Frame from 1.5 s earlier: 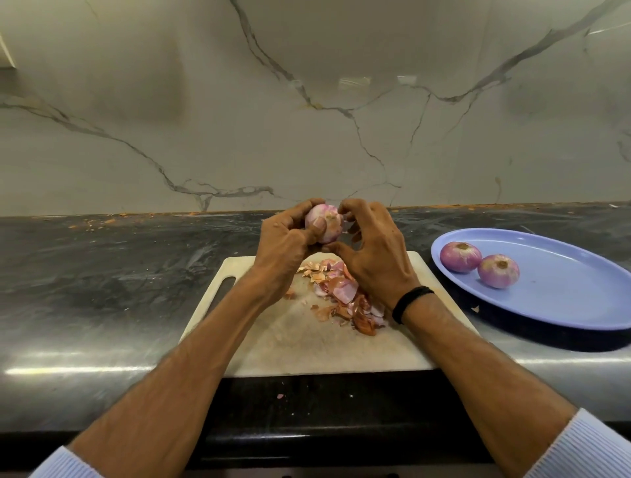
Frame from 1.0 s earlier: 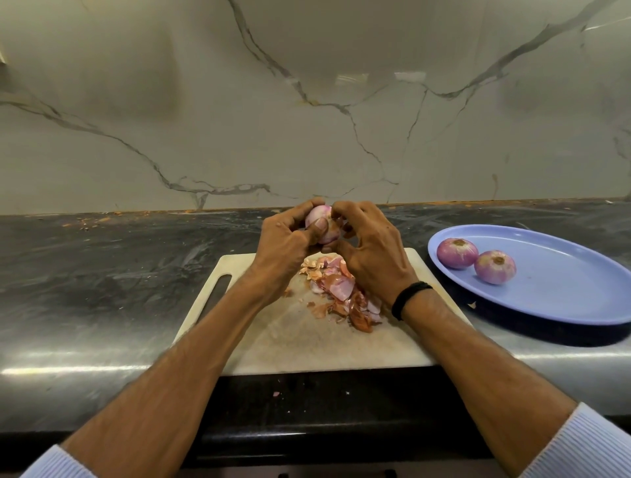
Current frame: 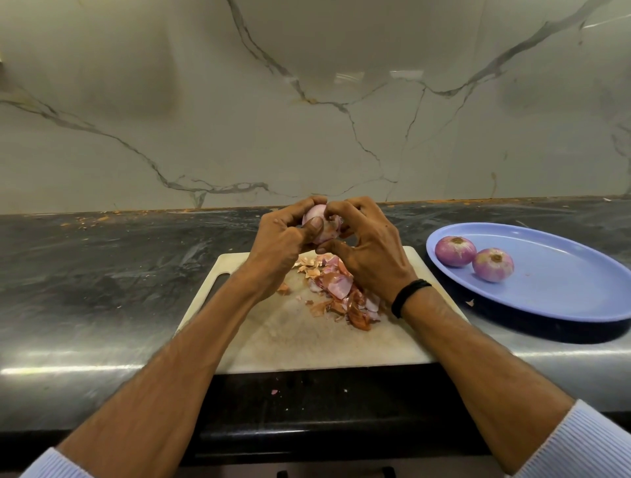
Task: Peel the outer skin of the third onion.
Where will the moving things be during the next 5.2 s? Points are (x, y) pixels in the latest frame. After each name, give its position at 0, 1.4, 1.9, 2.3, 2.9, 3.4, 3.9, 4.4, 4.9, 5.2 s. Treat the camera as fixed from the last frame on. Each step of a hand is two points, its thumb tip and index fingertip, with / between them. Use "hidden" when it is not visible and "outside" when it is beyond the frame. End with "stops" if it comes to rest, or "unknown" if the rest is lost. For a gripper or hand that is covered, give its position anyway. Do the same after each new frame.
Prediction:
left hand: (317, 222)/(324, 204) (315, 219)/(325, 206) (311, 217)/(320, 198) (318, 221)/(323, 201) (329, 222)/(327, 200) (315, 213)/(319, 197) (323, 217)/(317, 198) (320, 215)/(316, 197) (331, 219)/(331, 205) (323, 212)/(324, 202)
right hand: (318, 241)/(329, 214) (323, 236)/(331, 214) (323, 233)/(339, 223) (342, 221)/(339, 211) (352, 231)/(344, 229) (339, 220)/(340, 214) (350, 223)/(346, 222) (343, 217)/(344, 217) (349, 232)/(347, 229) (358, 223)/(356, 222)

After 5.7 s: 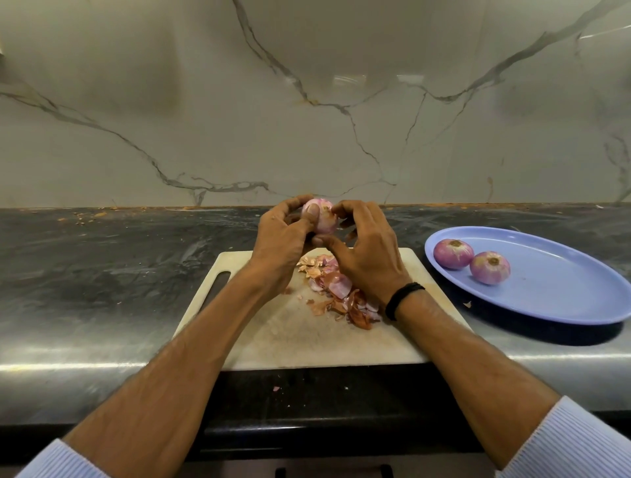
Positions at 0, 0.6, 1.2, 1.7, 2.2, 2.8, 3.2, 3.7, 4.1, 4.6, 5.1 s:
small red onion: (319, 216) (323, 221) (323, 224) (320, 223) (328, 222) (315, 218) (324, 223) (333, 223) (323, 222) stops
left hand: (313, 208)/(315, 199) (316, 212)/(323, 203) (320, 221)/(324, 208) (315, 217)/(319, 207) (317, 217)/(322, 209) (304, 214)/(309, 203) (315, 218)/(321, 207) (321, 219)/(331, 207) (310, 220)/(320, 203) stops
right hand: (316, 236)/(336, 213) (330, 232)/(337, 212) (330, 239)/(341, 238) (339, 226)/(337, 219) (356, 238)/(345, 227) (342, 221)/(339, 212) (352, 223)/(344, 218) (360, 231)/(350, 228) (364, 220)/(356, 214) (340, 222)/(341, 222) (371, 228)/(361, 221)

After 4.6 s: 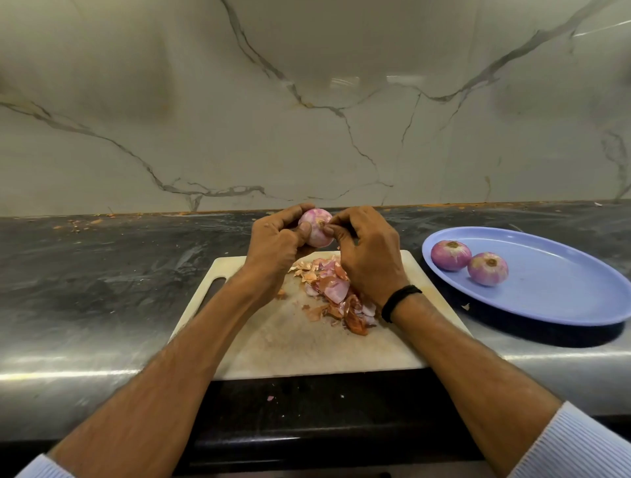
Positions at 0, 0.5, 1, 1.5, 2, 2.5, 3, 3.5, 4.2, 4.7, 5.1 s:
left hand: (306, 228)/(314, 209) (305, 226)/(316, 209) (307, 224)/(314, 205) (311, 224)/(311, 200) (312, 231)/(322, 211) (307, 228)/(315, 210) (311, 233)/(322, 215) (294, 221)/(305, 208) (302, 225)/(310, 213) (297, 227)/(309, 216) (294, 223)/(303, 210)
right hand: (335, 225)/(336, 225) (366, 231)/(356, 225) (335, 220)/(337, 218) (331, 222)/(333, 218) (337, 228)/(344, 229) (333, 223)/(336, 220) (341, 223)/(342, 226) (347, 224)/(341, 205) (335, 227)/(334, 221) (360, 242)/(344, 233) (356, 231)/(341, 228)

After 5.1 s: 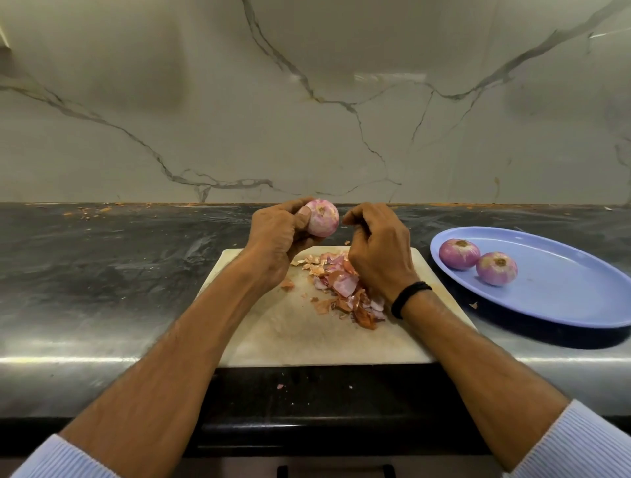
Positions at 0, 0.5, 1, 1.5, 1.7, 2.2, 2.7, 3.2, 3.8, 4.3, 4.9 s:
left hand: (305, 216)/(314, 203) (305, 208)/(319, 204) (307, 206)/(320, 205) (305, 207)/(319, 204) (302, 207)/(316, 202) (310, 215)/(326, 211) (300, 231)/(316, 211) (298, 225)/(323, 209) (296, 209)/(316, 204) (309, 207)/(318, 201) (314, 208)/(319, 197)
right hand: (367, 226)/(351, 222) (326, 237)/(337, 214) (339, 229)/(343, 227) (337, 229)/(342, 228) (332, 227)/(340, 217) (351, 219)/(346, 216) (363, 227)/(350, 222) (381, 210)/(379, 211) (322, 238)/(334, 215) (339, 230)/(341, 221) (323, 234)/(341, 211)

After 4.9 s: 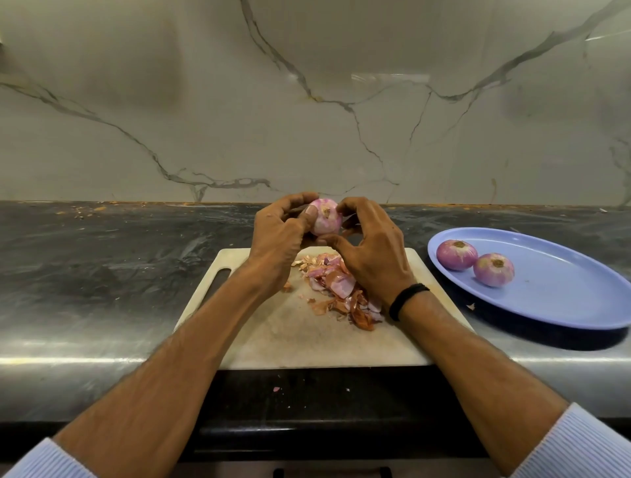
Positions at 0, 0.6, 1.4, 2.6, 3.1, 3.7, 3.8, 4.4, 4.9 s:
left hand: (311, 208)/(317, 197) (312, 207)/(318, 197) (321, 210)/(329, 203) (323, 218)/(319, 203) (314, 216)/(317, 201) (316, 204)/(327, 201) (315, 203)/(326, 200) (313, 199)/(330, 205) (313, 211)/(323, 199)
right hand: (320, 234)/(339, 211) (330, 230)/(342, 228) (326, 233)/(336, 209) (333, 222)/(341, 222) (323, 228)/(331, 209) (321, 235)/(335, 211) (321, 233)/(335, 210) (317, 232)/(340, 224) (325, 233)/(340, 212)

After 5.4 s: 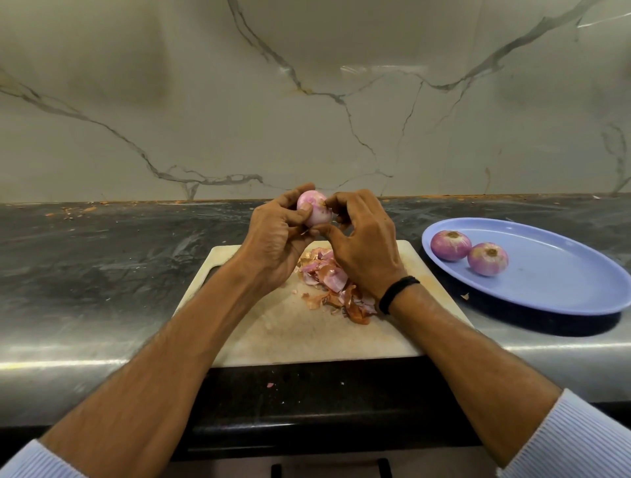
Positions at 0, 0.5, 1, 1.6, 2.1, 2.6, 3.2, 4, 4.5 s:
small red onion: (314, 208) (316, 212) (307, 209) (311, 211) (314, 209) (310, 210) (311, 218) (304, 221) (312, 220)
left hand: (306, 213)/(313, 192) (313, 219)/(318, 197) (300, 213)/(304, 196) (305, 213)/(309, 194) (301, 194)/(313, 196) (285, 176)/(316, 199) (296, 181)/(323, 213) (296, 184)/(312, 222) (277, 187)/(310, 206)
right hand: (317, 223)/(332, 205) (324, 225)/(332, 220) (337, 208)/(340, 210) (341, 206)/(341, 204) (339, 206)/(338, 205) (313, 228)/(322, 202) (311, 233)/(321, 213) (336, 219)/(327, 215) (331, 213)/(323, 213)

